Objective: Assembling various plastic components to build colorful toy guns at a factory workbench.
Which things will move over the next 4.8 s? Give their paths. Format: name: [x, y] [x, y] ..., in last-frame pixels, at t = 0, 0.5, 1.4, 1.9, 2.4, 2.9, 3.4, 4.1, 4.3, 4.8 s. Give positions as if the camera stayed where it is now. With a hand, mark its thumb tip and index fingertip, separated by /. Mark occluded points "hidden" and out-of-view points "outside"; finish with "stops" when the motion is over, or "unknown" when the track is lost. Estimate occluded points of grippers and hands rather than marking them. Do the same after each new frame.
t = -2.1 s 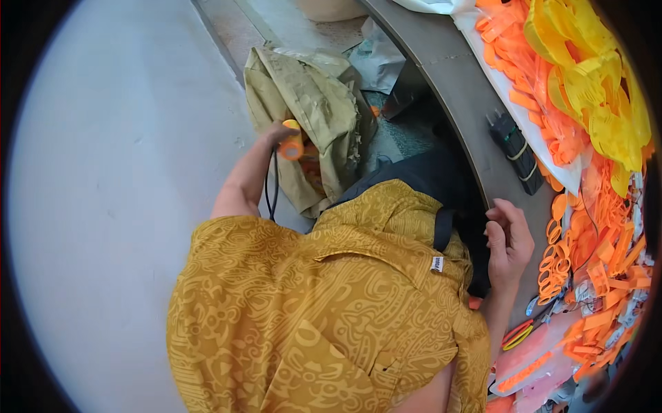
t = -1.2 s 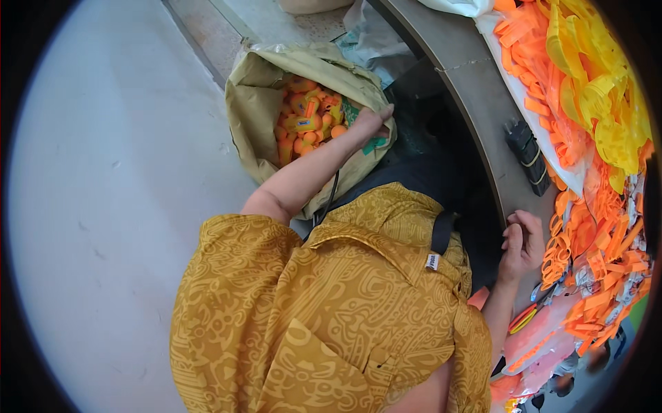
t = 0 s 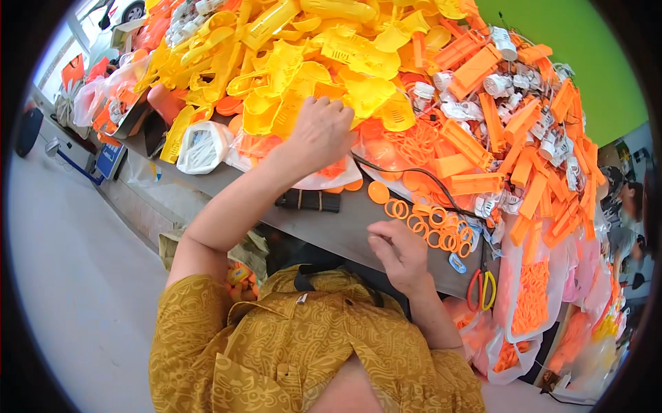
yellow toy gun half shell: [305, 91] [360, 96] [383, 236] [384, 229] [377, 230] stops
white motor mechanism with wires and tube: [486, 205] [486, 205] [486, 205] [486, 205] [505, 194] [427, 183] [399, 147] [409, 155] stops
orange rectangular battery holder: [476, 184] [476, 184] [476, 184] [476, 184] [539, 145] [531, 142] [423, 119] [425, 120] [426, 120] [425, 134]
left hand: [357, 133]/[347, 115] [374, 111]/[375, 110] [359, 265]/[372, 247] [360, 246]/[370, 230] [414, 231]/[416, 225] [421, 166]/[444, 180] [399, 132]/[411, 137] [412, 145]/[418, 149] stops
right hand: [370, 240]/[372, 229] [373, 179]/[401, 136] [405, 248]/[410, 236] [500, 193]/[510, 170] [522, 168]/[531, 150] [491, 171]/[477, 132] [431, 156]/[443, 137] [427, 182]/[429, 172] [429, 183]/[432, 175] [417, 198]/[431, 200]

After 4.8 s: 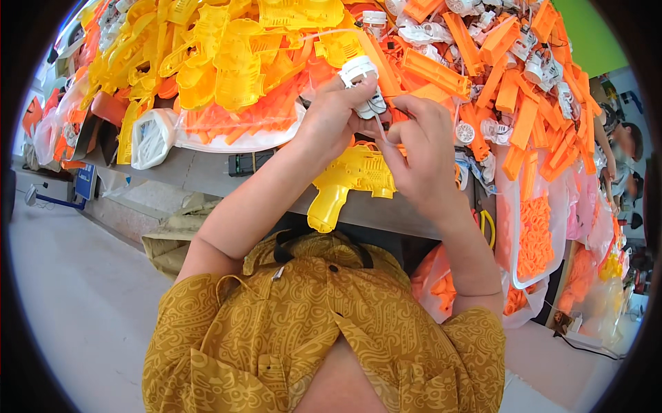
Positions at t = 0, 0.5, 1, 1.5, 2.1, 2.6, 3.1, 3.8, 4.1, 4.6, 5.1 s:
yellow toy gun half shell: [343, 180] [343, 180] [343, 180] [343, 180] [347, 188] [345, 191] [343, 192] [341, 193] [346, 192] [345, 194] [338, 193]
white motor mechanism with wires and tube: [363, 87] [358, 80] [359, 97] [379, 129] [352, 141] [351, 143] [349, 142] [347, 141] [351, 140] [347, 140] [356, 136]
orange rectangular battery holder: [381, 62] [381, 65] [380, 71] [381, 81] [384, 93] [384, 97] [383, 97] [380, 102] [382, 102] [381, 103] [381, 109]
left hand: [372, 76]/[377, 84] [358, 69]/[368, 78] [366, 84]/[373, 96] [394, 142]/[385, 137] [363, 143]/[360, 138] [359, 142]/[357, 140] [359, 142]/[357, 140] [356, 142]/[353, 136] [361, 147]/[358, 135] [355, 146]/[356, 135] [372, 137]/[361, 118]
right hand: [384, 137]/[400, 136] [343, 199]/[351, 173] [384, 142]/[379, 136] [368, 171]/[372, 172] [377, 171]/[378, 177] [370, 175]/[374, 178] [366, 176]/[375, 181] [361, 174]/[371, 179] [364, 176]/[375, 177] [364, 175]/[375, 179] [360, 171]/[372, 177]

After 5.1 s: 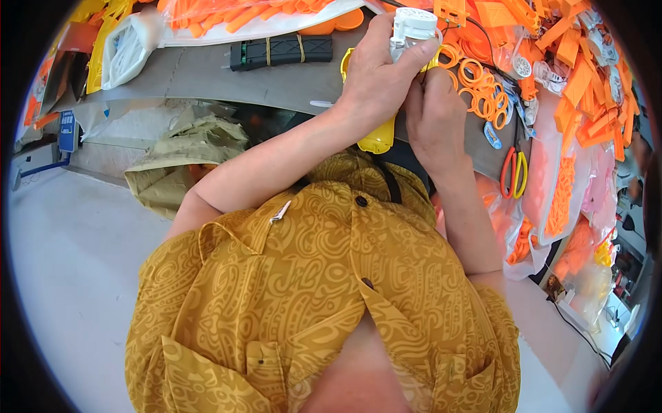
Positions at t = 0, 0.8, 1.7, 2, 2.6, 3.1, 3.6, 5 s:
yellow toy gun half shell: [385, 98] [396, 100] [397, 101] [398, 104] [403, 101] [411, 104] [411, 106] [420, 118]
white motor mechanism with wires and tube: [414, 33] [440, 36] [433, 38] [436, 41] [433, 33] [441, 41] [444, 41] [435, 34]
left hand: [438, 37]/[419, 15] [458, 58]/[448, 12] [441, 59]/[413, 21] [441, 62]/[417, 23] [442, 50]/[413, 14] [447, 59]/[421, 23] [450, 62]/[422, 30] [464, 42]/[439, 38]
right hand: [408, 77]/[422, 86] [425, 73]/[435, 79] [428, 67]/[433, 75] [429, 75]/[435, 81] [435, 69]/[435, 77] [437, 65]/[439, 71] [440, 72]/[446, 76] [451, 92]/[447, 89]

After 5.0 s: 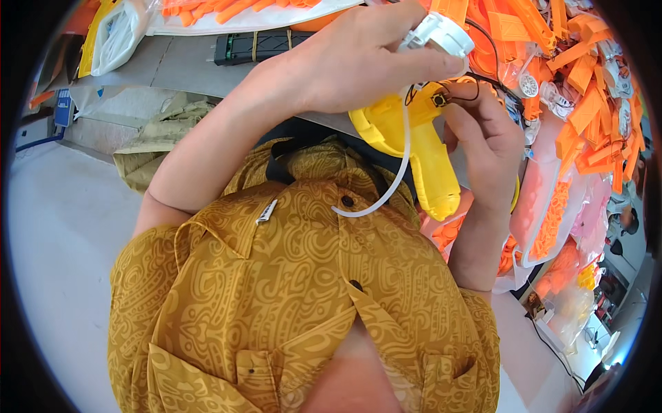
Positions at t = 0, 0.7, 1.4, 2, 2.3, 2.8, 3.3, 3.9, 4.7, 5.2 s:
yellow toy gun half shell: [412, 129] [385, 166] [384, 149] [382, 142] [378, 130] [382, 126] [383, 123] [378, 119] [382, 111] [374, 122]
white motor mechanism with wires and tube: [439, 41] [423, 79] [409, 67] [406, 63] [398, 62] [401, 65] [406, 63] [409, 59] [405, 49] [396, 37]
orange rectangular battery holder: [450, 10] [420, 20] [419, 23] [417, 24] [418, 28] [414, 26] [415, 25] hidden hidden hidden
left hand: [470, 54]/[443, 46] [426, 116]/[417, 75] [420, 95]/[390, 72] [419, 87]/[398, 64] [406, 87]/[396, 60] [399, 94]/[394, 58] [411, 94]/[390, 58] [415, 99]/[428, 48] [414, 57]/[408, 41] [408, 46]/[415, 26]
right hand: [449, 105]/[445, 101] [434, 117]/[424, 107] [416, 118]/[419, 124] [407, 119]/[413, 124] [401, 113]/[409, 112] [402, 109]/[413, 104] [403, 107]/[413, 102] [402, 101]/[408, 98] [424, 102]/[412, 89] [413, 118]/[425, 101]

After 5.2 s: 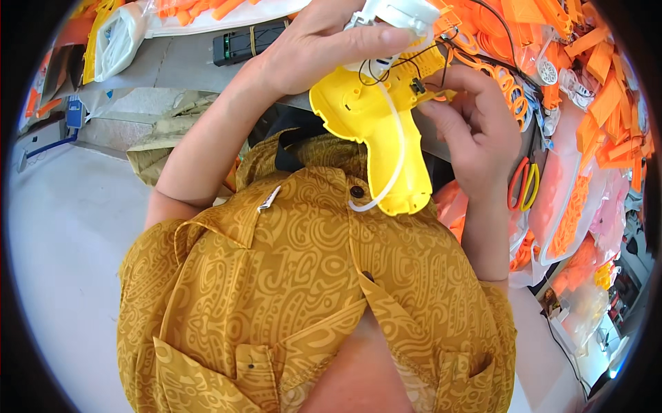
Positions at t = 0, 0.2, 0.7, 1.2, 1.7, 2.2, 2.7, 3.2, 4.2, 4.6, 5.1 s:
yellow toy gun half shell: [383, 112] [371, 108] [403, 88] [412, 85] [395, 86] [378, 98] [428, 117] [395, 103] [408, 111] [421, 117] [421, 97]
white motor mechanism with wires and tube: [398, 21] [387, 19] [347, 23] [325, 15] [353, 5] [380, 1] outside outside outside [470, 2] [492, 5]
orange rectangular battery holder: hidden hidden outside [380, 4] [404, 9] hidden hidden hidden hidden hidden hidden
left hand: [411, 29]/[420, 8] [349, 49]/outside [347, 73]/[379, 3] [325, 72]/outside [340, 26]/outside [388, 2]/outside [469, 27]/[457, 4] [454, 15]/outside [476, 26]/[458, 7] [513, 41]/[472, 23] [506, 46]/[482, 10]
right hand: [424, 106]/[436, 88] [422, 115]/[431, 102] [418, 136]/[423, 125] [408, 141]/[456, 141] [405, 123]/[461, 110] [421, 117]/[458, 94] [450, 118]/[493, 95] [419, 108]/[459, 80] [431, 113]/[468, 89] [457, 106]/[473, 90] [465, 104]/[497, 85]

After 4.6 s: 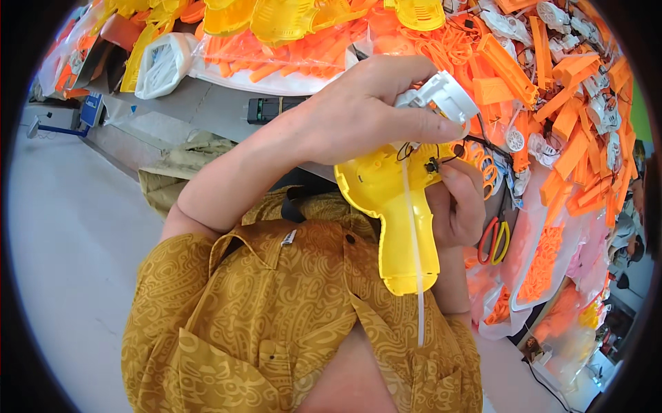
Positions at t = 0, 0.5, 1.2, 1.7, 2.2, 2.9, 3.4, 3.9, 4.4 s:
yellow toy gun half shell: [398, 186] [400, 172] [364, 166] [364, 175] [370, 178] [380, 171] [387, 154] stops
white motor mechanism with wires and tube: [440, 103] [458, 100] [426, 128] [411, 130] [424, 136] [423, 127] [426, 133] [444, 129] [449, 145]
orange rectangular battery holder: hidden hidden hidden [380, 90] [380, 90] [380, 90] [380, 90] [380, 90] [428, 105]
left hand: [462, 132]/[441, 117] [461, 134]/[453, 102] [420, 148]/[423, 108] [416, 153]/[420, 110] [421, 157]/[435, 112] [426, 147]/[426, 106] [428, 156]/[430, 105] [399, 176]/[402, 122] [401, 106]/[410, 99]
right hand: [430, 177]/[439, 165] [436, 175]/[459, 160] [387, 186]/[403, 163] [395, 163]/[407, 159] [410, 161]/[417, 148] [402, 187]/[411, 160] [457, 160]/[469, 137] [462, 131]/[460, 108] [472, 147]/[469, 118]

